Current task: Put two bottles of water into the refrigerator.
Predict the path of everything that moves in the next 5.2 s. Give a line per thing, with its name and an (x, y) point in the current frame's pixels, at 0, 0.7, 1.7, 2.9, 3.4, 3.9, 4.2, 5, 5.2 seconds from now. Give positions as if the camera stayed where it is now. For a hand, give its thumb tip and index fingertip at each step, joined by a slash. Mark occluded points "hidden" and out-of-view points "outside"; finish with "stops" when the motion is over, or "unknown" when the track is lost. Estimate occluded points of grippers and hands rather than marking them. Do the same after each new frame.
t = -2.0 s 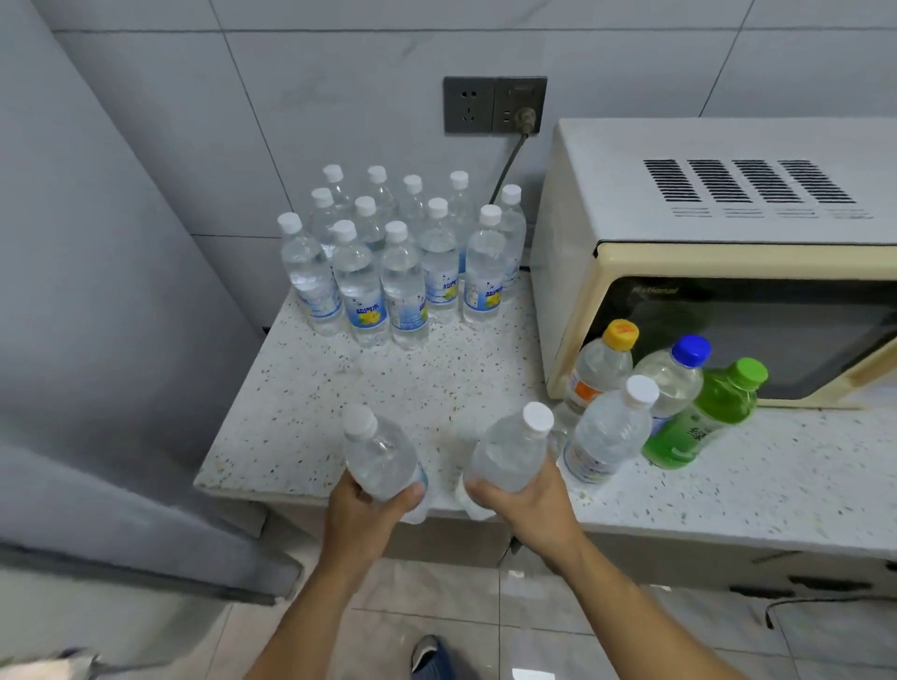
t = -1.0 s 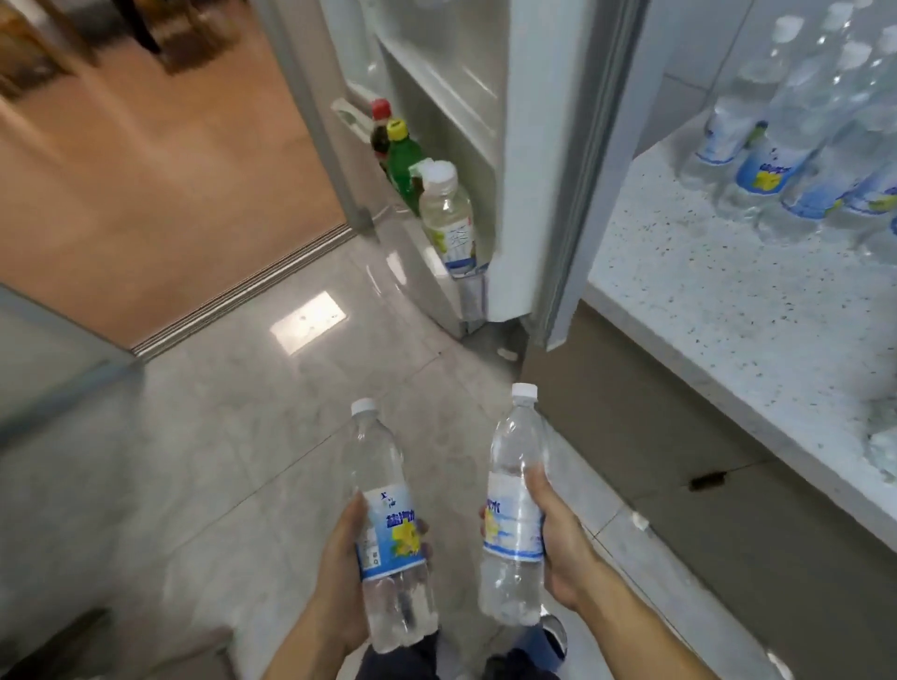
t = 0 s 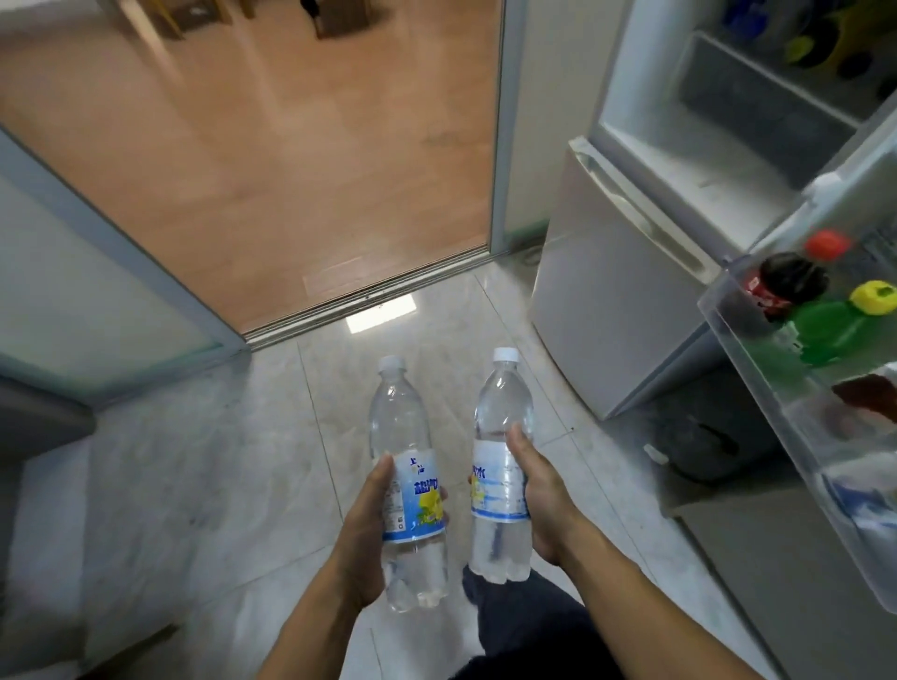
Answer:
clear water bottle with white cap and blue label: (406, 488) (448, 115) outside outside outside outside outside outside hidden
clear water bottle with white cap and blue label: (502, 470) (529, 164) outside outside outside outside outside outside hidden
left hand: (389, 457)/(434, 479) (453, 158)/(475, 198) outside outside unknown
right hand: (504, 431)/(474, 443) (547, 167)/(526, 198) outside outside outside outside outside (825, 76)/(831, 91) (826, 228)/(833, 246)

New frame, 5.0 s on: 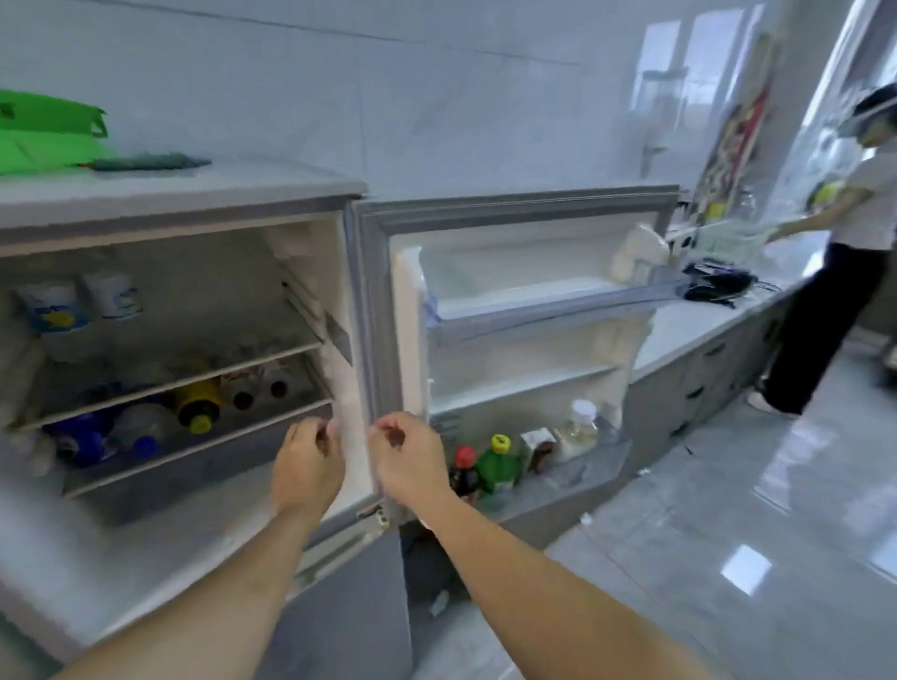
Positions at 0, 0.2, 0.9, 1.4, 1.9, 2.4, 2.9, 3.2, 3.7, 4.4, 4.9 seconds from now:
left hand: (330, 424)/(331, 437) (412, 470)/(413, 484) outside (526, 679)/outside (597, 621)/(590, 629) (607, 551)/(604, 559) (646, 493)/(647, 503) (668, 473)/(663, 472) (592, 352)/(585, 349) (515, 287)/(496, 289) (503, 287)/(492, 288)
right hand: (371, 432)/(373, 431) (489, 458)/(488, 457) outside outside outside (833, 597)/(838, 611) (811, 525)/(820, 516) (719, 454)/(725, 456) (608, 336)/(601, 335) (508, 275)/(501, 272) (531, 289)/(530, 285)

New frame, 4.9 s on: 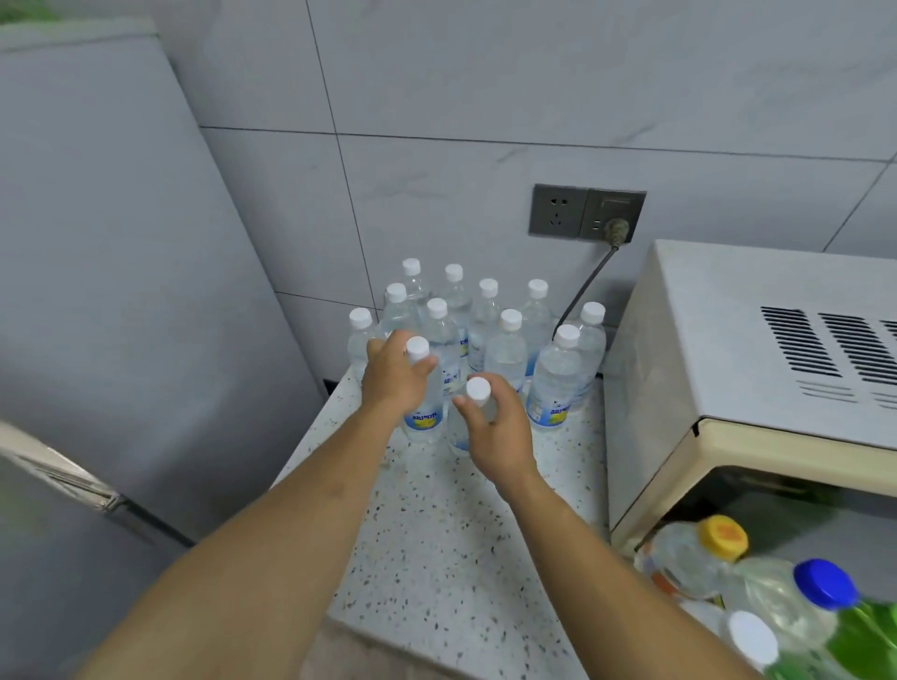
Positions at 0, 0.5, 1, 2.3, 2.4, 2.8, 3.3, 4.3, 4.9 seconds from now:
clear water bottle with white cap and blue label: (422, 388) (398, 490) (402, 511) outside outside outside outside outside outside
clear water bottle with white cap and blue label: (472, 416) (487, 488) (503, 507) outside outside outside outside outside outside
left hand: (430, 353)/(417, 343) (395, 486)/(387, 462) (430, 551)/(383, 489) outside outside unknown
right hand: (457, 395)/(462, 386) (487, 493)/(498, 462) (455, 527)/(507, 478) outside outside outside outside outside outside

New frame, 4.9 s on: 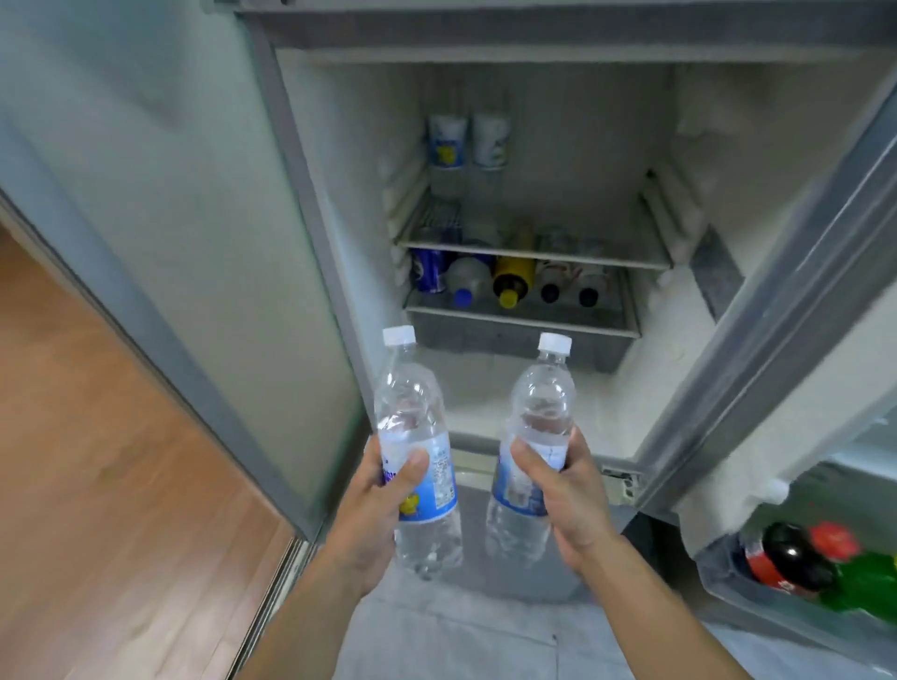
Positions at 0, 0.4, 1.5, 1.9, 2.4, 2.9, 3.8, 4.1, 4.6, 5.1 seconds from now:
clear water bottle with white cap and blue label: (416, 460) (463, 237) (519, 170) (527, 160) (528, 149) (524, 165) hidden hidden hidden hidden
clear water bottle with white cap and blue label: (533, 453) (565, 246) (566, 183) (572, 157) (567, 151) (564, 164) hidden hidden hidden hidden
left hand: (431, 460)/(423, 428) (480, 257)/(460, 228) (535, 181)/(513, 159) (531, 196)/(514, 183) (535, 186)/(503, 173) (513, 190)/(503, 185) (623, 608)/(636, 596) outside/(563, 679) outside outside
right hand: (508, 446)/(526, 423) (534, 254)/(563, 236) (548, 159)/(586, 150) (546, 175)/(581, 166) (548, 180)/(576, 167) (567, 192)/(580, 186) outside outside outside outside

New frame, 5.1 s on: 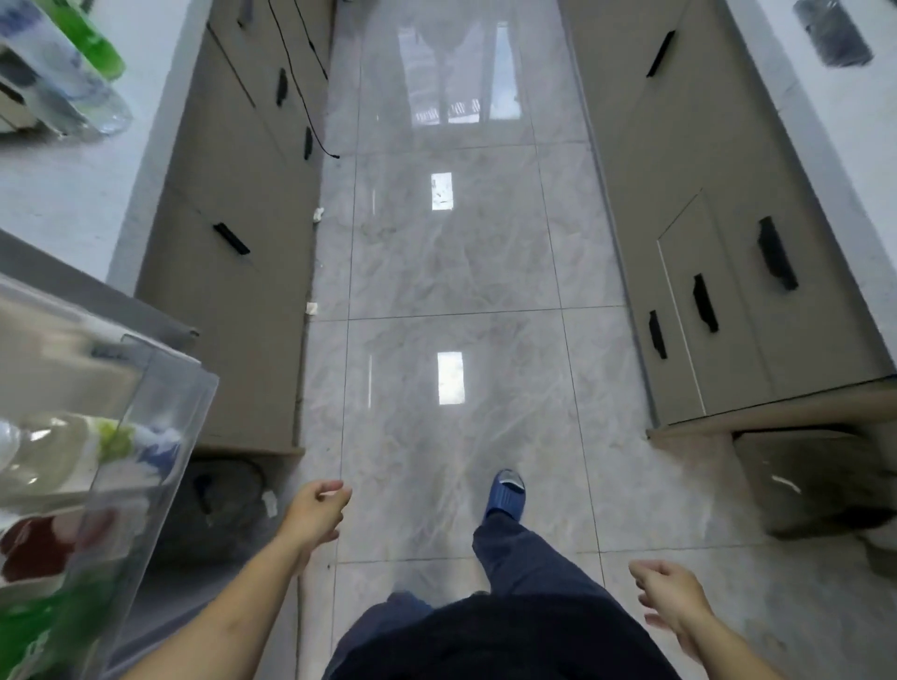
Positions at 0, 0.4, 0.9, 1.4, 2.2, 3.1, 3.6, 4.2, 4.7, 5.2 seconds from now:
clear water bottle with white cap and blue label: hidden hidden hidden outside outside outside outside outside outside (5, 240)
left hand: (345, 492)/(342, 487) (349, 467)/(349, 470) (324, 328)/(330, 331) (284, 250)/(289, 256) (185, 233)/(175, 228) outside outside outside outside outside
right hand: (632, 573)/(631, 582) (569, 333)/(570, 337) (493, 219)/(498, 226) (422, 153)/(427, 152) (168, 144)/(165, 149) outside outside outside outside outside

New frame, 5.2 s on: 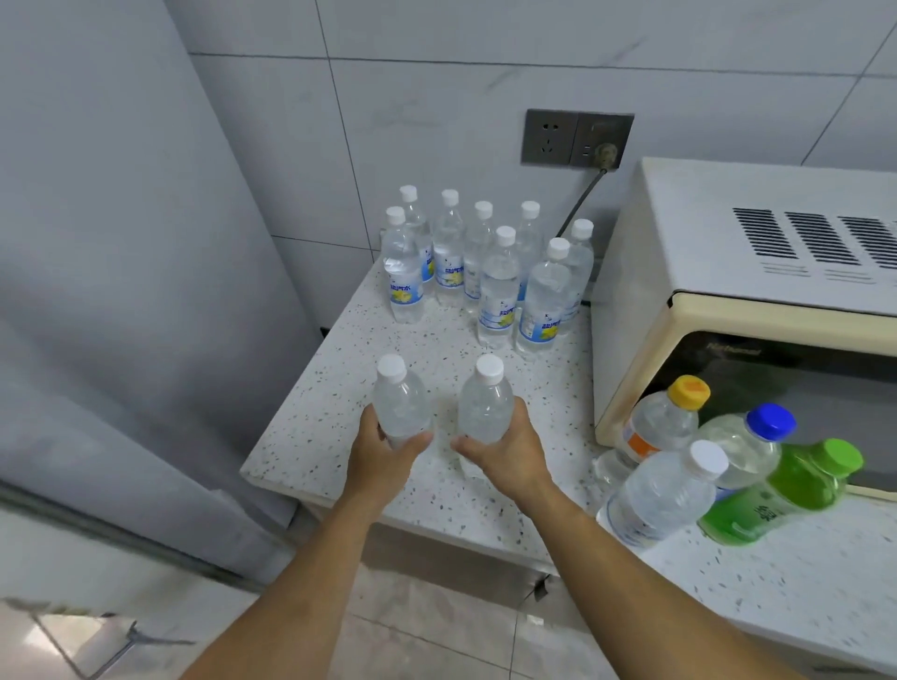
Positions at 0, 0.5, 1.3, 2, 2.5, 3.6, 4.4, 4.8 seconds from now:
clear water bottle with white cap and blue label: (401, 409) (381, 586) outside outside outside outside outside (18, 124)
clear water bottle with white cap and blue label: (484, 414) (488, 535) outside outside outside outside (27, 158) (131, 137)
left hand: (434, 433)/(397, 399) (403, 613)/(384, 577) outside outside outside outside outside outside
right hand: (451, 438)/(489, 399) (477, 559)/(484, 525) outside outside outside outside outside (9, 101)/(48, 92)

